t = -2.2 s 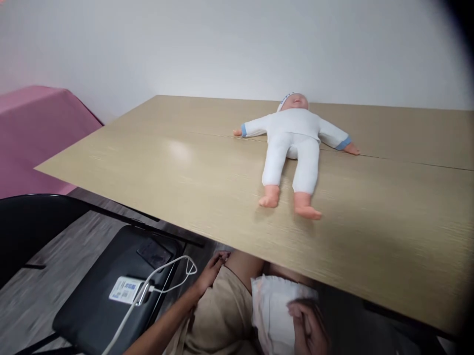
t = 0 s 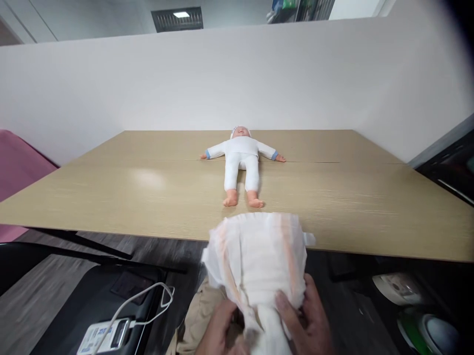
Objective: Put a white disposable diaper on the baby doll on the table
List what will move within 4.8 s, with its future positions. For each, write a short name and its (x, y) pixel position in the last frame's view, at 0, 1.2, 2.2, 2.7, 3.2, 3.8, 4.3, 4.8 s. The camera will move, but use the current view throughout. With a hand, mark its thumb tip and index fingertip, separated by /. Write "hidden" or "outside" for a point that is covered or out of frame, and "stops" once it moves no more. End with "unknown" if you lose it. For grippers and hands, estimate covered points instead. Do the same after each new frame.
white disposable diaper: (259, 291) (236, 242) (243, 234) (240, 194) (239, 182) stops
left hand: (247, 342)/(248, 298) (211, 203)/(216, 196) (254, 167)/(262, 160) (251, 142)/(254, 133) (249, 145)/(253, 136) (229, 183)/(236, 171) (216, 189)/(231, 182) (216, 186)/(230, 184)
right hand: (277, 291)/(284, 278) (228, 238)/(228, 213) (229, 221)/(229, 201) (228, 173)/(229, 161) (238, 166)/(237, 166) (260, 179)/(251, 170) (264, 185)/(254, 185) (266, 186)/(254, 184)

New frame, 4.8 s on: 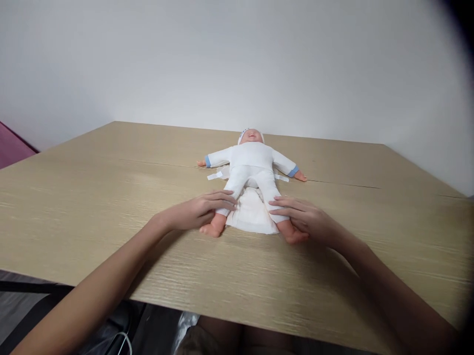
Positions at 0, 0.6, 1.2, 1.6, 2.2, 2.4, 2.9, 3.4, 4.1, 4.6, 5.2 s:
white disposable diaper: (250, 208) (253, 208) (253, 171) (252, 188) (254, 195) stops
baby doll in white outfit: (251, 165) (253, 166) (252, 165) (253, 176) (253, 182) stops
left hand: (219, 213)/(239, 212) (235, 219)/(238, 210) (246, 146)/(239, 154) (243, 161)/(244, 169) (284, 179)/(275, 175) (286, 190)/(274, 177) (284, 191)/(274, 175) (276, 189)/(273, 167) (219, 190)/(209, 188) (240, 167)/(228, 179) (240, 172)/(235, 168)
right hand: (289, 218)/(272, 214) (273, 236)/(267, 205) (266, 153)/(263, 158) (265, 165)/(259, 171) (286, 194)/(293, 193) (283, 194)/(294, 194) (290, 178)/(291, 184) (275, 182)/(268, 174) (238, 177)/(249, 177) (233, 179)/(248, 177) (248, 168)/(253, 167)

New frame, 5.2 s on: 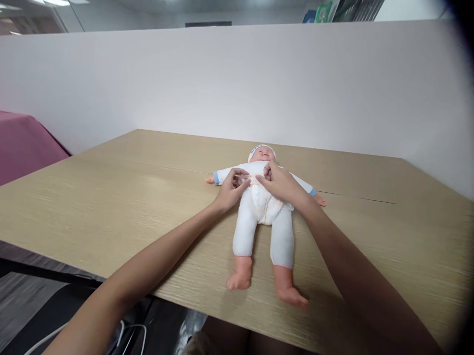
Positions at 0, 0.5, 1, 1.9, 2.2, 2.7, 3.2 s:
left hand: (253, 180)/(247, 176) (257, 231)/(248, 233) (264, 221)/(251, 222) (262, 215)/(250, 203) (262, 214)/(252, 204) (260, 204)/(257, 209) (238, 180)/(230, 169)
right hand: (260, 176)/(265, 175) (269, 230)/(271, 230) (270, 228)/(273, 224) (277, 218)/(286, 213) (277, 219)/(280, 218) (282, 217)/(280, 215) (302, 186)/(310, 175)

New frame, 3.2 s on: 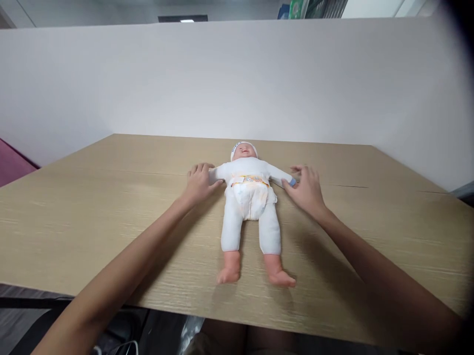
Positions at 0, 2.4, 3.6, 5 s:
white disposable diaper: (250, 197) outside outside outside
baby doll in white outfit: (248, 180) outside outside outside
left hand: (223, 181)/(214, 171) outside outside/(76, 350) outside/(82, 351)
right hand: (283, 181)/(290, 170) outside outside outside/(266, 354)

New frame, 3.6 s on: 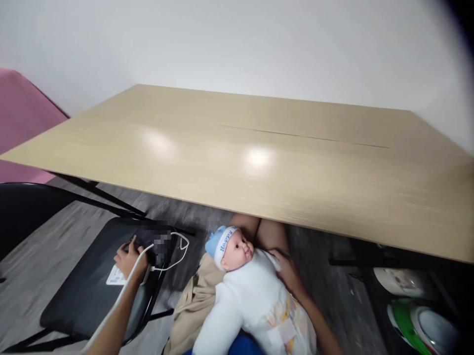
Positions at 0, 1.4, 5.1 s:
left hand: (140, 244)/(135, 238) (142, 245)/(139, 238) (139, 227)/(138, 228)

